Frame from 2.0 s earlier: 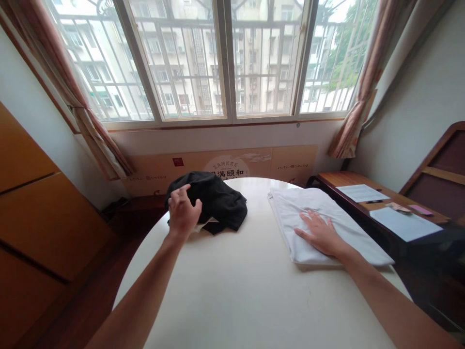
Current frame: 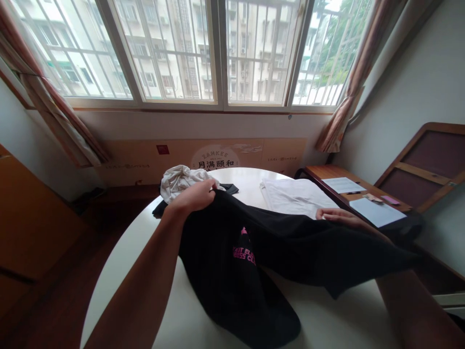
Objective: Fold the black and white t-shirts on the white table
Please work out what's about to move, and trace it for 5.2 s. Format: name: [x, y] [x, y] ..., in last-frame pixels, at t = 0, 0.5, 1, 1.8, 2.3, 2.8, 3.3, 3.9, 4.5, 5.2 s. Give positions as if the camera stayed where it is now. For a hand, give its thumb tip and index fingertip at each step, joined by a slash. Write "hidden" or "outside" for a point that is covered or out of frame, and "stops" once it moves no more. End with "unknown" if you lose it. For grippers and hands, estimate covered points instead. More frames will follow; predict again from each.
black t-shirt with pink lettering: [254, 254] [256, 258] [263, 246] [229, 233] [229, 235] [231, 228] [227, 230] [238, 246] [245, 257] [254, 261]
left hand: [215, 196]/[219, 196] [253, 180]/[246, 184] [224, 207]/[223, 209] [164, 179]/[158, 169] [160, 183]/[157, 175] [161, 181]/[152, 175] [153, 185]/[145, 179] unknown
right hand: [323, 213]/[320, 218] [252, 221]/[250, 188] [268, 173]/[269, 174] [312, 249]/[308, 239] [312, 248]/[307, 243] [281, 148]/[280, 144] [301, 237]/[294, 240] [316, 209]/[306, 196] [303, 253]/[297, 243] [301, 252]/[289, 248]

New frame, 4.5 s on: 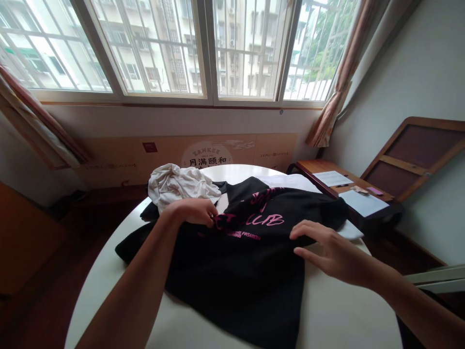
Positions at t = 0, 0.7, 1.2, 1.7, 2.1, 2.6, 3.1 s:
black t-shirt with pink lettering: [240, 257] [250, 259] [239, 249] [231, 256] [231, 253] [233, 253] [232, 249]
left hand: [212, 226]/[215, 228] [236, 187]/[234, 188] unknown
right hand: [298, 251]/[291, 241] [295, 248]/[284, 245] [298, 273]/[287, 275] [284, 187]/[280, 189] [283, 221]/[277, 214] [278, 197]/[277, 201] [268, 210]/[264, 208]

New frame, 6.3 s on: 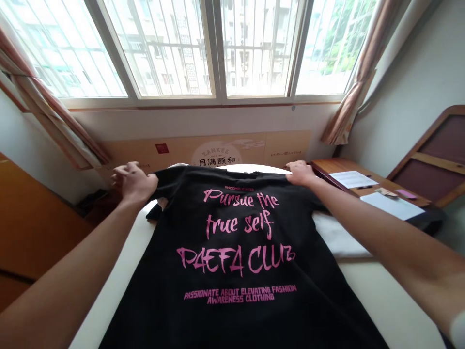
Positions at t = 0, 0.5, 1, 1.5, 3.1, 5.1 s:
black t-shirt with pink lettering: [238, 257] [239, 253] [239, 246] [239, 243] [237, 245] [238, 253]
right hand: [286, 175]/[287, 166] [251, 185]/[255, 176] [251, 185]/[257, 174] [250, 187]/[253, 179] [281, 188]/[287, 179] [296, 195]/[297, 187]

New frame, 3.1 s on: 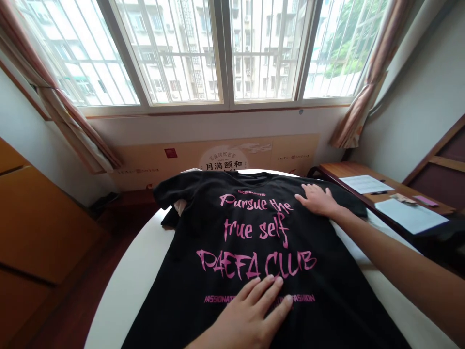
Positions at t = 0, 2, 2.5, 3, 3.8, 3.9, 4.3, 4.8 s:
black t-shirt with pink lettering: [251, 254] [252, 263] [254, 268] [251, 265] [251, 250] [252, 250] [250, 247] [247, 246]
left hand: [277, 343]/[292, 299] outside [288, 267]/[288, 237] [216, 191]/[214, 183] [241, 178]/[233, 174] [240, 178]/[233, 173] [293, 185]/[289, 178] [284, 180]/[281, 178]
right hand: [295, 194]/[300, 185] [311, 202]/[311, 194] [311, 202]/[312, 194] [311, 202]/[312, 193] [309, 203]/[310, 192] [309, 203]/[310, 192] [308, 202]/[309, 190] [350, 193]/[360, 197]

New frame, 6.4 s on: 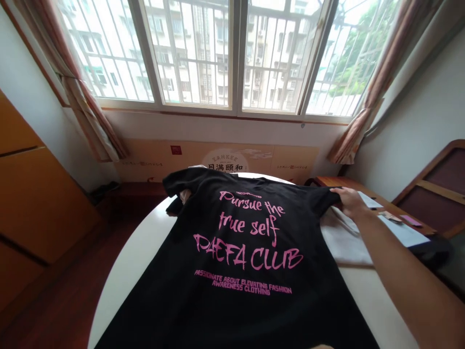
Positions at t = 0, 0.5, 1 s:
black t-shirt with pink lettering: [243, 254] [231, 262] [224, 264]
right hand: [328, 183]/[328, 186] [250, 180]/[252, 173] [282, 218]/[281, 217]

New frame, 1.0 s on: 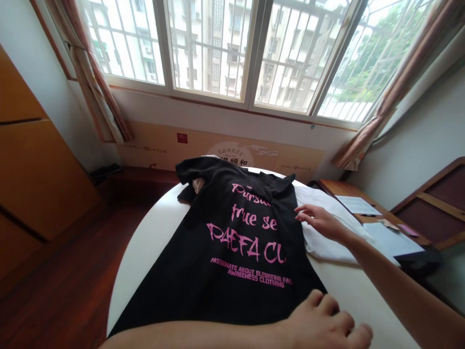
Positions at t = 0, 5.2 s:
right hand: [297, 213]/[294, 212] [322, 288]/[310, 265]

